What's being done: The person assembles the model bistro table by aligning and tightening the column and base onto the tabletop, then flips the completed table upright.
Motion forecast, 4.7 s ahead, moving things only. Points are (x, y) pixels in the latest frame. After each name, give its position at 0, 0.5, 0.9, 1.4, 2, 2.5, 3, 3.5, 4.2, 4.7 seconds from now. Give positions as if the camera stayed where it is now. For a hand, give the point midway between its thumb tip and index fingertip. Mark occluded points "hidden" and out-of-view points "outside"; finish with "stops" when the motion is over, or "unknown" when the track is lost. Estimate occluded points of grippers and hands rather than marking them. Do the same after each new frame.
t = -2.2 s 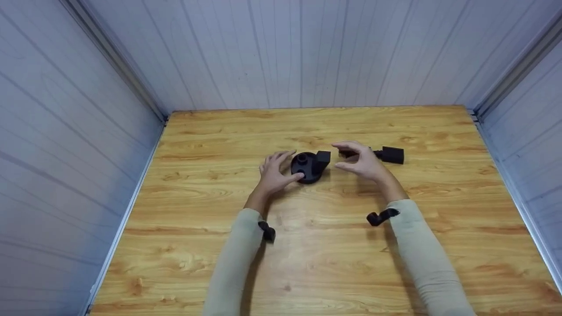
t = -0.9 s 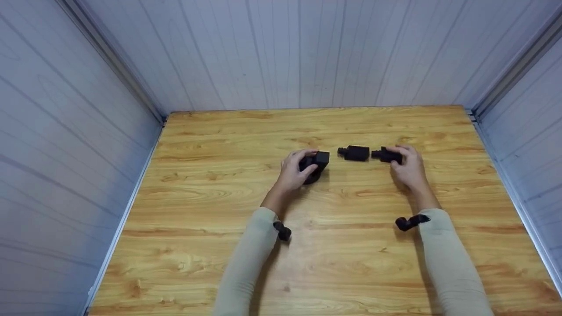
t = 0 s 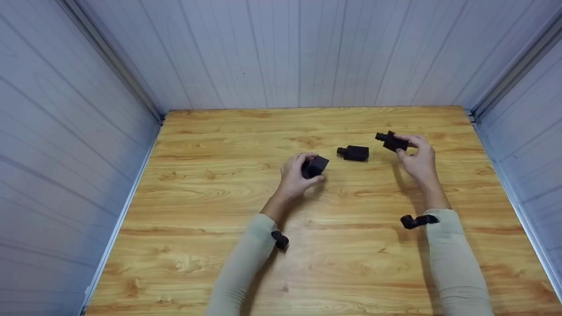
black leg with threaded tip: (317, 165) (314, 167) (310, 167) (310, 168) (303, 168) (302, 167) (293, 159) stops
black leg with threaded tip: (393, 142) (389, 140) (384, 137) (380, 135) (369, 137) (356, 138) (344, 143) (333, 150) (324, 161) (320, 162)
left hand: (317, 164) (312, 164) (311, 164) (313, 165) (306, 167) (303, 163) (291, 156) stops
right hand: (392, 141) (389, 139) (385, 136) (378, 129) (367, 133) (355, 134) (341, 138) (329, 146) (318, 157) (313, 158)

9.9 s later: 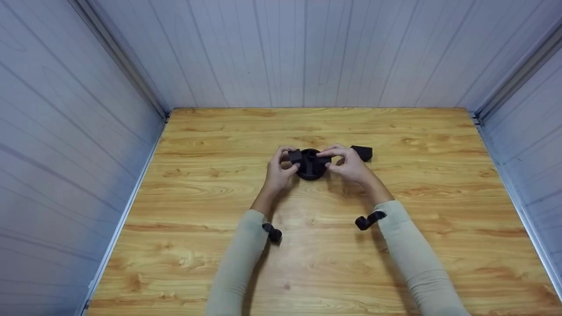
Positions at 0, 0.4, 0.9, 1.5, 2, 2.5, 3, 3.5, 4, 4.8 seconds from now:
black leg with threaded tip: (321, 162) (322, 162) (322, 165) (322, 164) (322, 165) (321, 165) (322, 164) (322, 164) (320, 165) (303, 164)
black leg with threaded tip: (360, 153) (360, 153) (360, 153) (360, 153) (360, 153) (360, 153) (360, 153) (357, 153) (357, 153) (356, 141)
left hand: (294, 156) (295, 156) (295, 156) (294, 156) (294, 156) (304, 154) (306, 156) (301, 156) (297, 154) (306, 153)
right hand: (318, 159) (315, 162) (318, 162) (317, 162) (320, 161) (349, 152) (361, 151) (360, 154) (360, 154) (359, 142)

